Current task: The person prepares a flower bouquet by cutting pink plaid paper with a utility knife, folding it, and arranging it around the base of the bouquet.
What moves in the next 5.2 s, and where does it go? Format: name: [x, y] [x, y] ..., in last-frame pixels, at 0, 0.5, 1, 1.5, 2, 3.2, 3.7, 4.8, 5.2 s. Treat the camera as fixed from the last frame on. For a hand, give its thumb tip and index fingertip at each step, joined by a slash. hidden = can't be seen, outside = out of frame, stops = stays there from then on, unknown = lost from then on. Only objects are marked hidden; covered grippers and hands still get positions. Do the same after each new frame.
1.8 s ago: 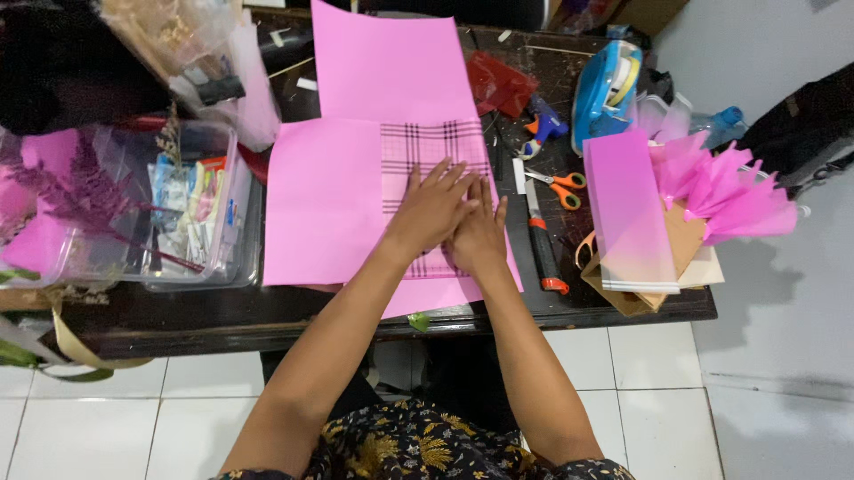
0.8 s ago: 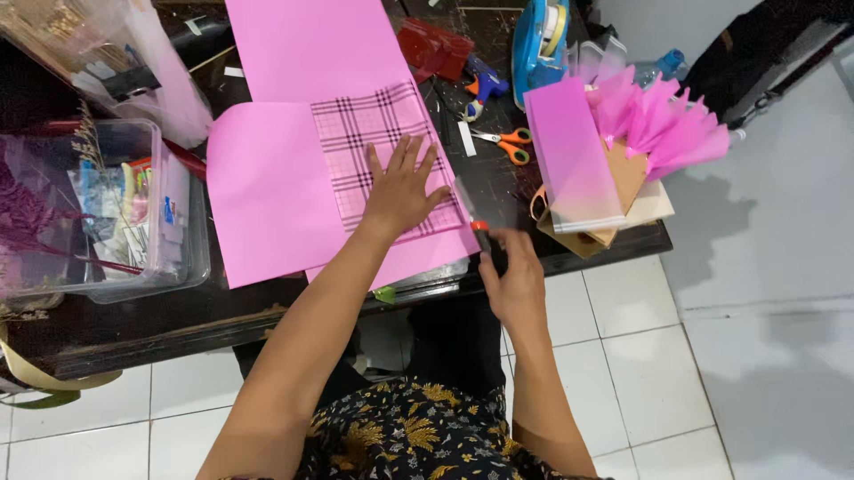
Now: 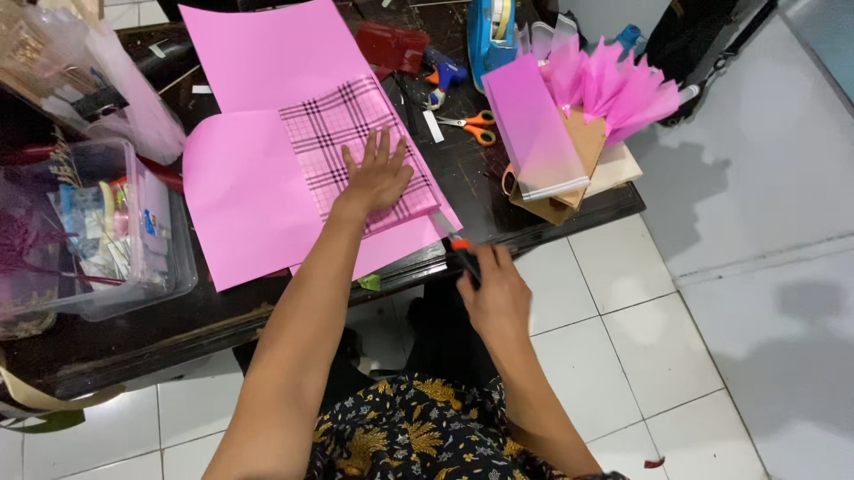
black and orange utility knife: [462, 249] [449, 242] [452, 248] [461, 244] [443, 226] [430, 170] [410, 129] [399, 100] [426, 140]
left hand: [411, 168]/[403, 140] [411, 170]/[403, 141] [410, 170]/[403, 142] [412, 171]/[403, 143] [421, 192]/[404, 143] [401, 167]/[393, 125] [402, 170]/[383, 104] [396, 165]/[380, 110] [331, 167]/[277, 119]
right hand: [466, 274]/[469, 251] [455, 265]/[457, 243] [460, 278]/[463, 255] [466, 275]/[469, 251] [446, 253]/[445, 232] [437, 193]/[430, 175] [418, 153]/[410, 134] [410, 127]/[404, 106] [443, 165]/[451, 144]

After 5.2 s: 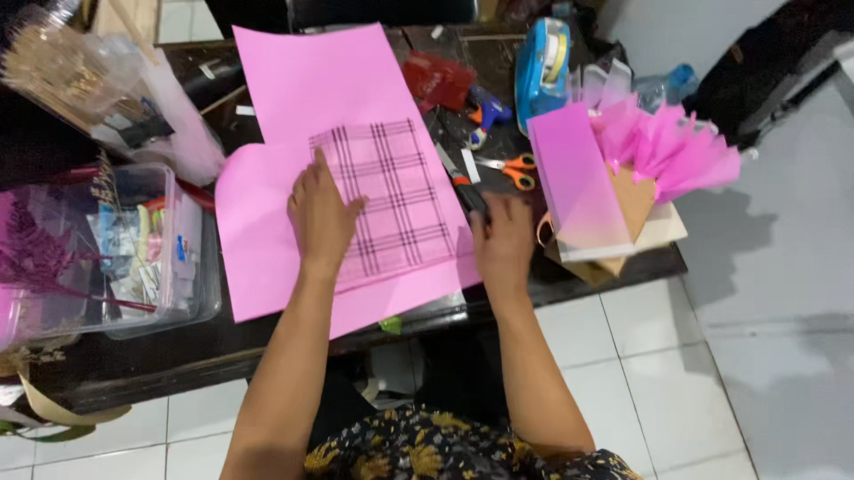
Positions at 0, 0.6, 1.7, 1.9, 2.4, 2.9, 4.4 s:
pink plaid paper: [384, 200] [330, 206] [363, 238] [326, 232] [326, 240] stops
translucent pink gradient wrapping sheet: [578, 180] [459, 137] [383, 227] stops
pink flower bouquet with cardboard base: [636, 173] [636, 173] [632, 117] [534, 108] [392, 151] [374, 178] [364, 192]
left hand: [363, 200]/[315, 150] [311, 199]/[252, 157] [322, 267]/[337, 233] [296, 269]/[320, 258] [336, 239]/[330, 208] [331, 209]/[321, 209] [325, 211]/[325, 210]
right hand: [478, 210]/[489, 191] [495, 213]/[494, 187] [577, 224]/[630, 209] [519, 223]/[561, 198] [425, 266]/[452, 229] [375, 286]/[403, 242] [350, 309]/[380, 258]

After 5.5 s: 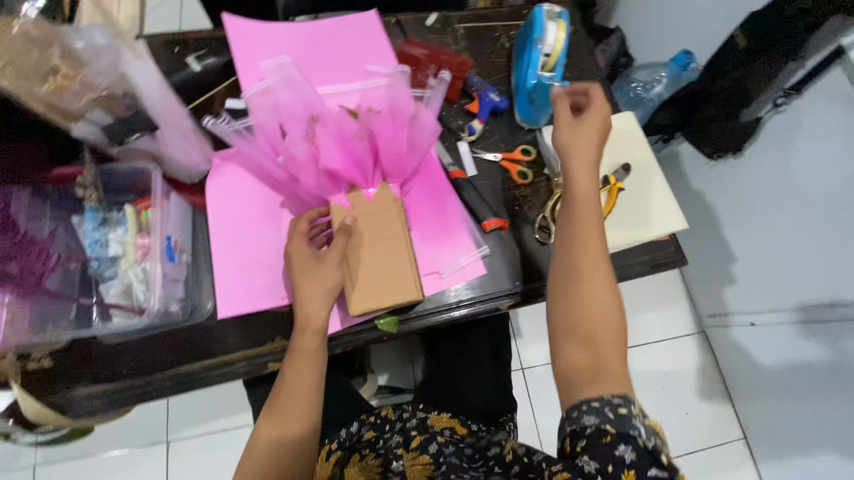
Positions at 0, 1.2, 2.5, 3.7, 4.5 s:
pink flower bouquet with cardboard base: [363, 191] [369, 187] [354, 208] [340, 198] [340, 203]
left hand: [349, 219]/[331, 209] [323, 206]/[330, 194] [359, 218]/[323, 197] [341, 225]/[295, 202] [337, 233]/[296, 208]
right hand: [555, 91]/[561, 98] [356, 284]/[419, 189] [378, 240]/[372, 246] [370, 240]/[394, 209] [376, 248]/[385, 205]

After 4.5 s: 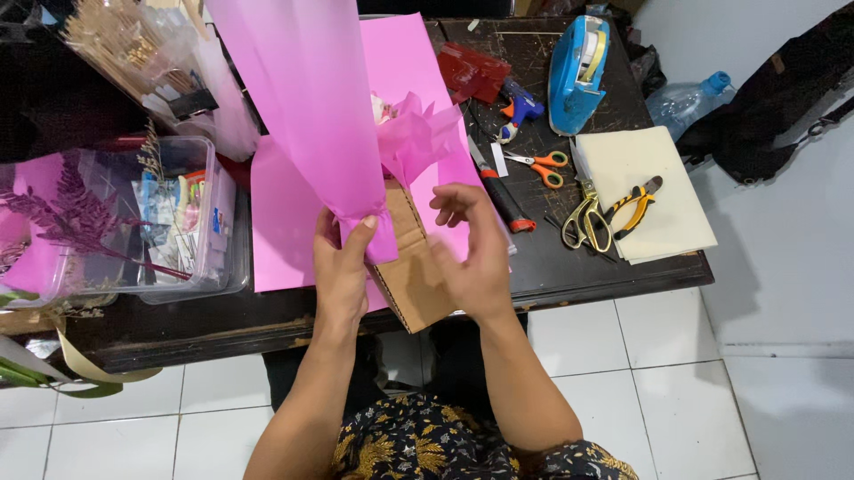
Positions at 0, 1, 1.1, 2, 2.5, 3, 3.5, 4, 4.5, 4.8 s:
pink flower bouquet with cardboard base: [382, 191] [393, 197] [396, 199] [388, 209] [398, 212] [380, 203] [408, 205] [419, 215] [494, 229] [536, 199]
left hand: [379, 217]/[339, 193] [387, 224]/[345, 197] [391, 225]/[347, 198] [394, 227]/[344, 195] [411, 229]/[345, 193] [372, 226]/[370, 210] [369, 225]/[377, 205] [311, 214]/[362, 178] [282, 213]/[287, 208] [272, 208]/[271, 203]
right hand: [421, 231]/[433, 191] [422, 212]/[426, 214] [424, 204]/[426, 207] [411, 215]/[416, 220] [414, 218]/[425, 213] [437, 217]/[436, 200] [427, 253]/[441, 207] [439, 268]/[468, 210] [524, 278]/[541, 210] [552, 245]/[577, 201]

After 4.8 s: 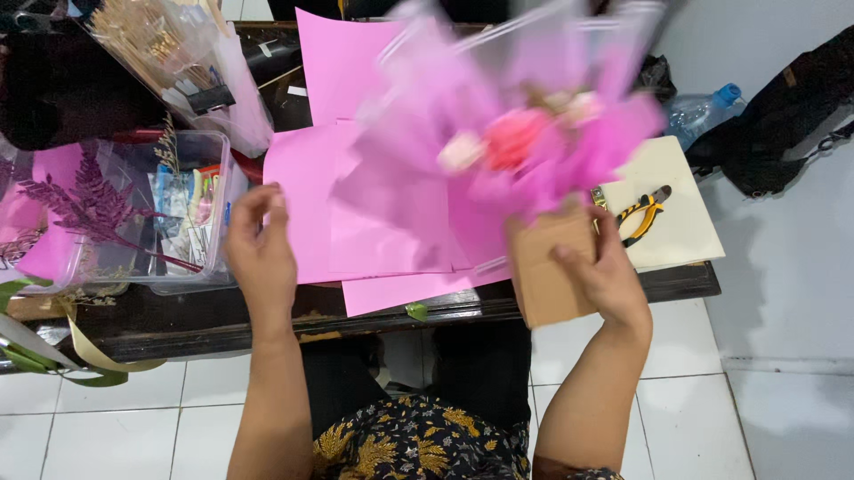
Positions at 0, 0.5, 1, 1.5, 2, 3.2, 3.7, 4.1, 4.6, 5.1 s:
pink plaid paper: [374, 211] [374, 211] [353, 242] [366, 248] [413, 248] [444, 245] [433, 246] [430, 248] [426, 245] [419, 239]
pink flower bouquet with cardboard base: [544, 203] [486, 166] [444, 168] [410, 195] [410, 195] [422, 186] [414, 186] [421, 188] [419, 184] [419, 181]
left hand: [284, 202]/[283, 197] [355, 234]/[300, 201] [346, 259]/[352, 201] [350, 254]/[318, 216] [364, 253]/[349, 243] [399, 229]/[382, 205] [402, 222]/[381, 192] [406, 223]/[392, 192] [407, 220]/[388, 181] [406, 221]/[397, 182]
right hand: [559, 248]/[585, 206] [500, 222]/[516, 196] [466, 215]/[483, 188] [467, 215]/[469, 205] [492, 252]/[493, 262] [464, 217]/[464, 216] [451, 214]/[454, 208] [452, 207]/[452, 205] [451, 200]/[452, 198] [448, 197]/[446, 192]

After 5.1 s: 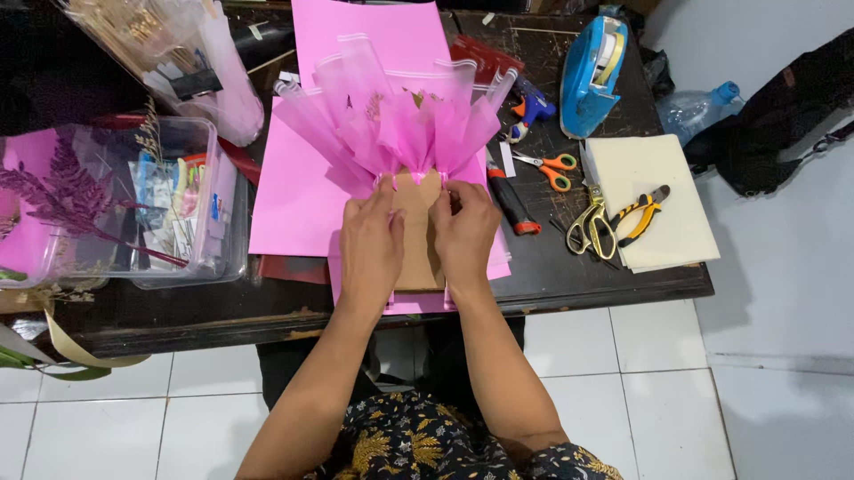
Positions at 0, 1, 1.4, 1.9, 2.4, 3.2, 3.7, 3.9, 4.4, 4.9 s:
left hand: [400, 216]/[391, 175] [441, 219]/[409, 185] [441, 217]/[411, 191] [440, 220]/[411, 197] [439, 222]/[378, 168] [440, 222]/[387, 180] [426, 235]/[388, 175] [437, 223]/[398, 182] stops
right hand: [444, 192]/[442, 186] [469, 168]/[461, 180] [629, 87]/[630, 96] [606, 98]/[608, 100] [466, 161]/[461, 140] [395, 174]/[393, 152] [407, 167]/[400, 148] [451, 159]/[453, 145] [611, 83]/[622, 96] [608, 79]/[614, 88]

